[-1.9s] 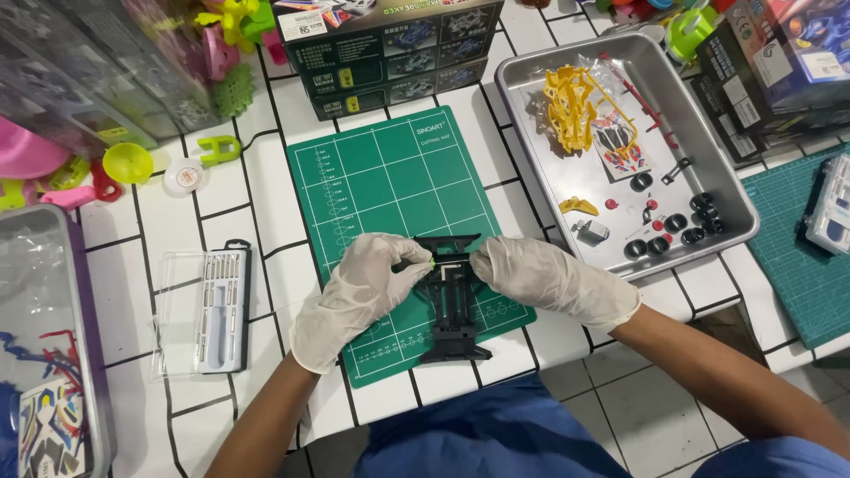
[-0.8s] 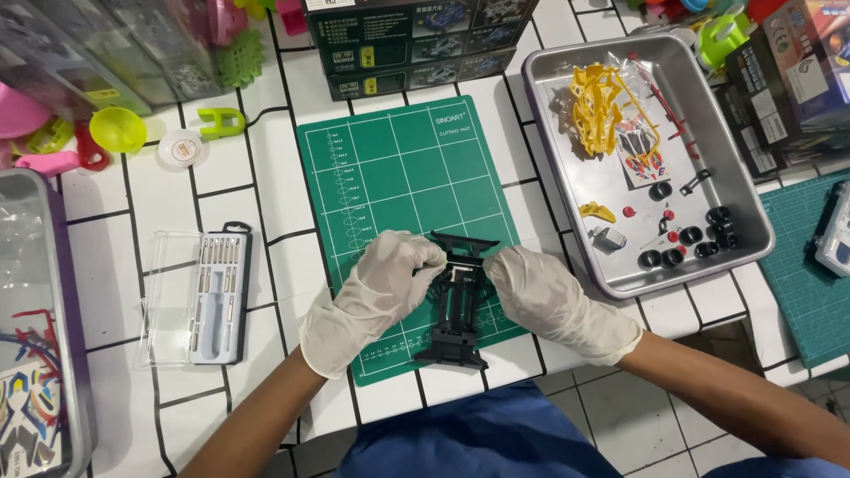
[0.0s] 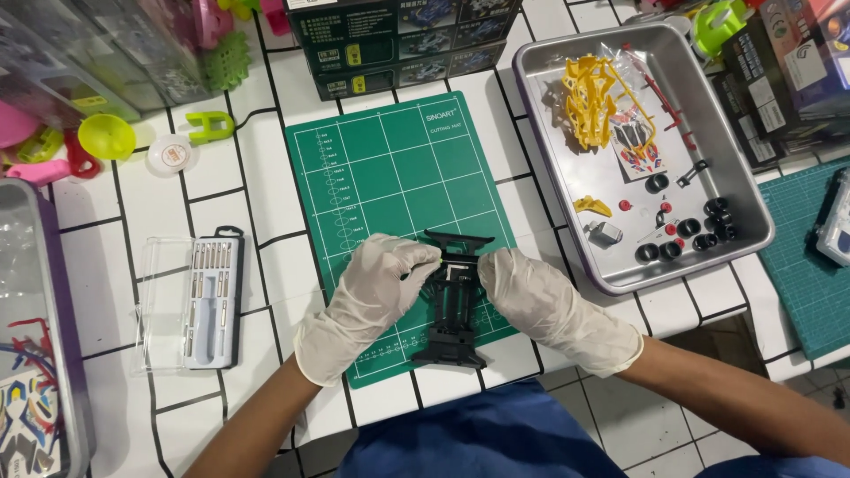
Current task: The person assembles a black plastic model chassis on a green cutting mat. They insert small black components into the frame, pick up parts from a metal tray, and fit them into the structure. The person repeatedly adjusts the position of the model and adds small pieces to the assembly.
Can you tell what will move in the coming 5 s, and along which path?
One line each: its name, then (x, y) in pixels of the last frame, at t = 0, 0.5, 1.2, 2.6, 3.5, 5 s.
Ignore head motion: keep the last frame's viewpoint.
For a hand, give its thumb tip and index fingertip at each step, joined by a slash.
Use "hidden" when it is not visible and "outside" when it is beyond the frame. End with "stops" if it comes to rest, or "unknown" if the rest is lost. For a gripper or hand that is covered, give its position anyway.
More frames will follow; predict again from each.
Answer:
left hand: (431, 264)/(438, 265) (435, 266)/(437, 271) (434, 267)/(426, 275) (440, 275)/(442, 242) (439, 273)/(440, 237) (440, 272)/(440, 246)
right hand: (501, 271)/(505, 268) (496, 279)/(509, 274) (481, 262)/(498, 274) (490, 264)/(491, 270) (482, 256)/(483, 254) (482, 260)/(482, 255)

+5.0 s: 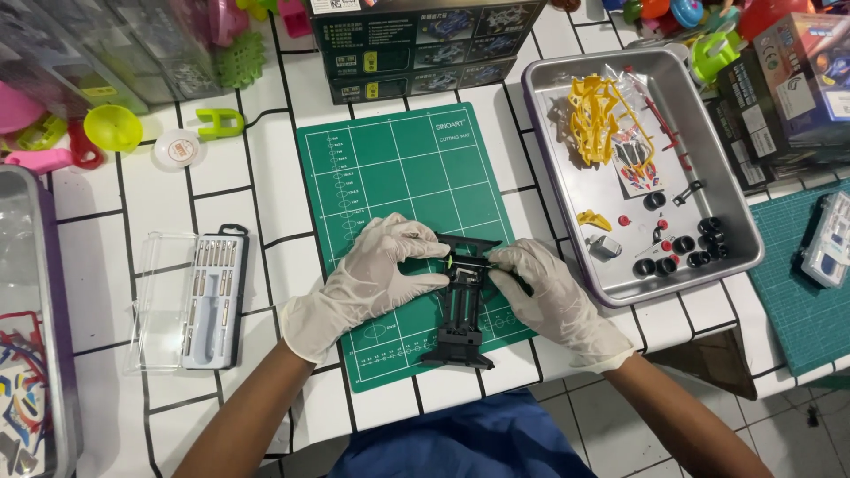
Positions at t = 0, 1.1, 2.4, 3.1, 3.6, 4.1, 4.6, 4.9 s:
left hand: (446, 278)/(447, 253) (465, 326)/(445, 248) (467, 381)/(431, 303) (459, 357)/(426, 333) (450, 351)/(432, 337) (443, 345)/(429, 341) stops
right hand: (488, 268)/(489, 264) (488, 301)/(486, 273) (511, 274)/(501, 259) (490, 327)/(481, 285) (477, 348)/(458, 286) (479, 328)/(482, 258) (466, 328)/(464, 256) (485, 320)/(483, 261)

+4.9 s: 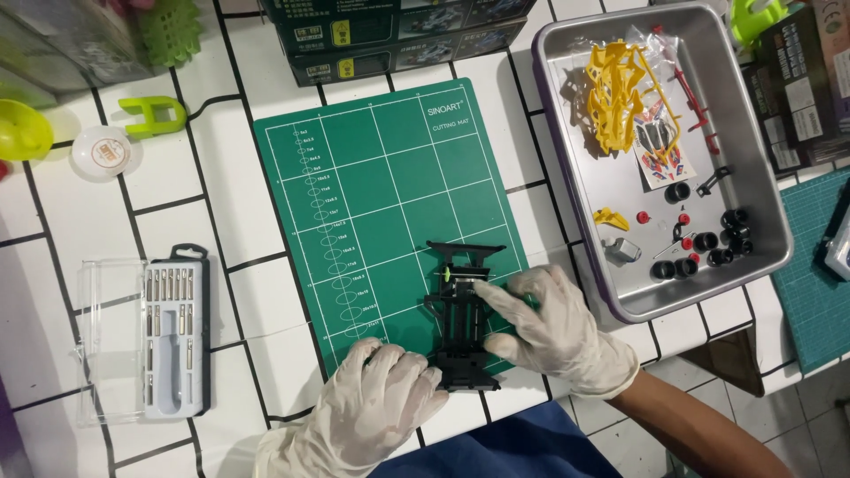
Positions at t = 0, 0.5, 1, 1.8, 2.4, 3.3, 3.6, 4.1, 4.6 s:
black rubber tire: (677, 193) (677, 193) (677, 193) (693, 194) (673, 196) outside outside (786, 260) (697, 202)
black rubber tire: (661, 270) (661, 270) (661, 270) (661, 270) (661, 270) (661, 270) (661, 270) (707, 234) (705, 222)
left hand: (442, 377)/(429, 374) (453, 403)/(408, 381) (442, 360)/(417, 301) (386, 466)/(402, 344) outside (694, 285)/(711, 274) (637, 259)/(651, 247) (696, 242)/(708, 230) (615, 207)/(617, 191)
right hand: (489, 349)/(485, 284) (672, 350)/(657, 335) (740, 257)/(726, 238) (684, 210)/(689, 186) (671, 212)/(672, 188) (833, 238)/outside outside (777, 277)/(814, 246) (694, 213)/(699, 188)

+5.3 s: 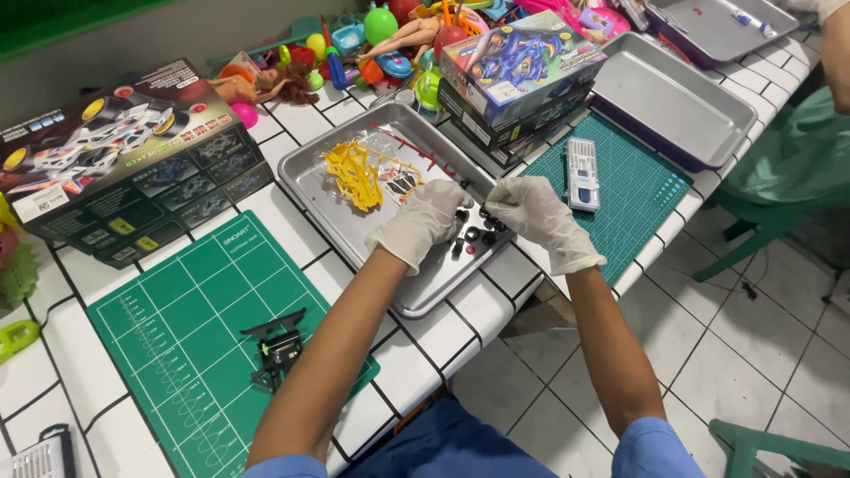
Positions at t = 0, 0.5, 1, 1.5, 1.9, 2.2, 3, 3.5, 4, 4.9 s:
black rubber tire: (486, 211) (479, 218) (514, 197) (526, 197) (505, 220) (361, 399) (329, 434) outside outside (289, 470)
black wheel hub: hidden hidden hidden (491, 219) (468, 222) (339, 402) (292, 465) outside outside (286, 471)
black rubber tire: (461, 215) (423, 208) hidden hidden hidden (412, 239) stops
left hand: (463, 221)/(467, 209) (425, 217)/(433, 204) (462, 255)/(457, 236) (488, 218)/(488, 208) (477, 233)/(468, 213) (354, 416)/(335, 399) outside/(290, 444) outside outside outside/(288, 477)
right hand: (486, 210)/(484, 202) (477, 228)/(469, 213) (508, 210)/(501, 182) (521, 206)/(523, 178) (499, 231)/(508, 200) (361, 414)/(372, 375) (337, 432)/(341, 431) outside/(308, 477) outside outside/(276, 457)

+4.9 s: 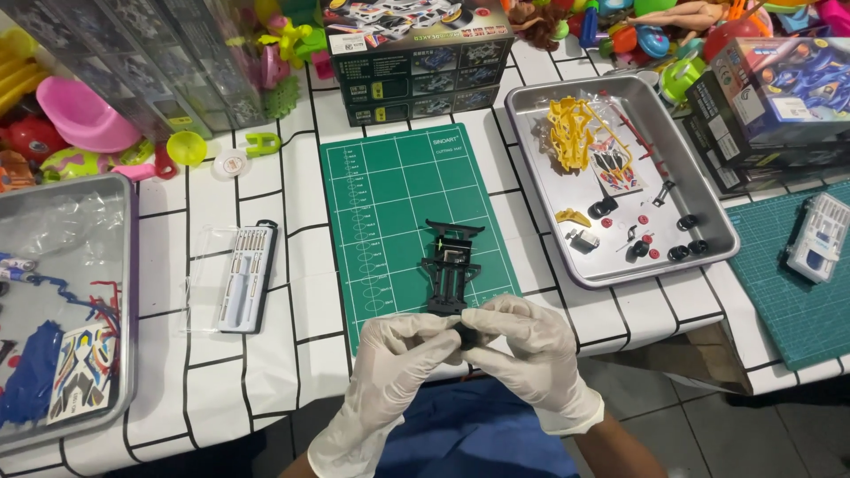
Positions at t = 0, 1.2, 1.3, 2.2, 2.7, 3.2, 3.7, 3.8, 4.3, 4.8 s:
black plastic model chassis: (450, 274) (450, 274) (450, 274) (452, 298) (445, 291) (443, 273) (439, 273) (439, 272) (438, 272) (433, 262)
thin metal axle: (454, 244) (454, 244) (454, 244) (425, 274) (422, 269) (417, 255) stops
black rubber tire: (469, 333) (497, 290) (503, 274) (467, 245) (475, 229) (438, 226) (426, 227) stops
black wheel hub: (466, 333) (497, 290) (503, 274) (467, 245) (475, 229) (438, 226) (426, 227) stops
left hand: (461, 335)/(463, 340) (428, 282)/(424, 258) (423, 244)/(422, 216) (410, 276)/(403, 275) (420, 278)/(404, 269) (418, 278)/(414, 255) (422, 277)/(416, 257) (422, 276)/(416, 257) (421, 276)/(415, 261) (414, 276)/(407, 261)
right hand: (458, 351)/(468, 317) (491, 305)/(488, 274) (497, 289)/(497, 257) (468, 249)/(467, 227) (476, 239)/(475, 221) (441, 235)/(438, 218) (424, 238)/(426, 223) (423, 239)/(425, 223) (427, 243)/(427, 227) (411, 284)/(420, 233)

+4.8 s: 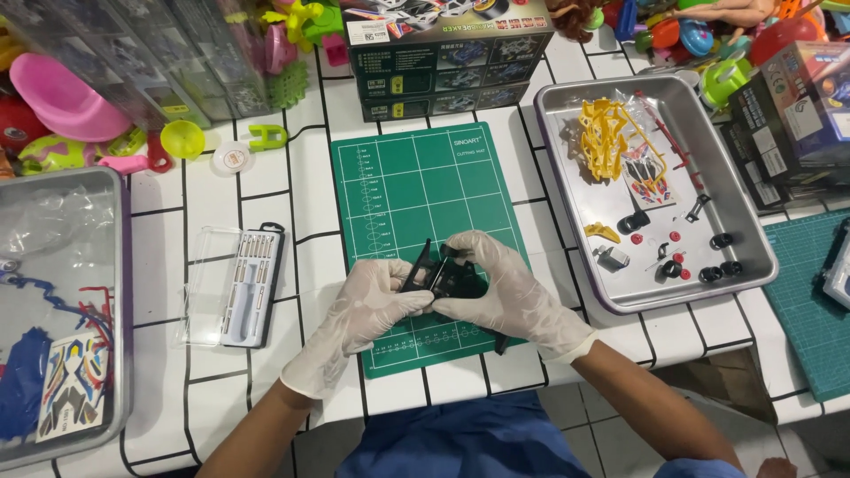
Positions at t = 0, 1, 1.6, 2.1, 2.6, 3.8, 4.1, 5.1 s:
black plastic model chassis: (458, 283) (454, 289) (449, 280) (448, 281) (448, 277) (439, 268) (447, 272) (447, 272)
thin metal axle: (438, 276) (440, 275) (442, 274) (440, 275) (438, 269) (418, 285) stops
black rubber tire: (449, 250) (450, 251) (453, 251) (452, 253) (449, 249) (401, 257) (407, 261) (407, 261)
black wheel hub: (449, 250) (450, 251) (453, 251) (452, 253) (449, 249) (401, 257) (407, 261) (407, 261)
black rubber tire: (721, 240) (721, 240) (721, 240) (721, 240) (721, 240) (738, 220) (754, 232) (591, 386)
left hand: (439, 300)/(429, 280) (446, 300)/(432, 278) (435, 289)/(420, 274) (435, 290)/(419, 277) (441, 288)/(425, 273) (405, 308)/(377, 342) (396, 295)/(379, 255) (575, 414)/(565, 342)
right hand: (435, 308)/(446, 252) (459, 258)/(458, 244) (425, 303)/(448, 246) (422, 301)/(449, 251) (427, 311)/(457, 236) (725, 235)/(730, 216) (744, 248)/(743, 222) (566, 396)/(559, 376)

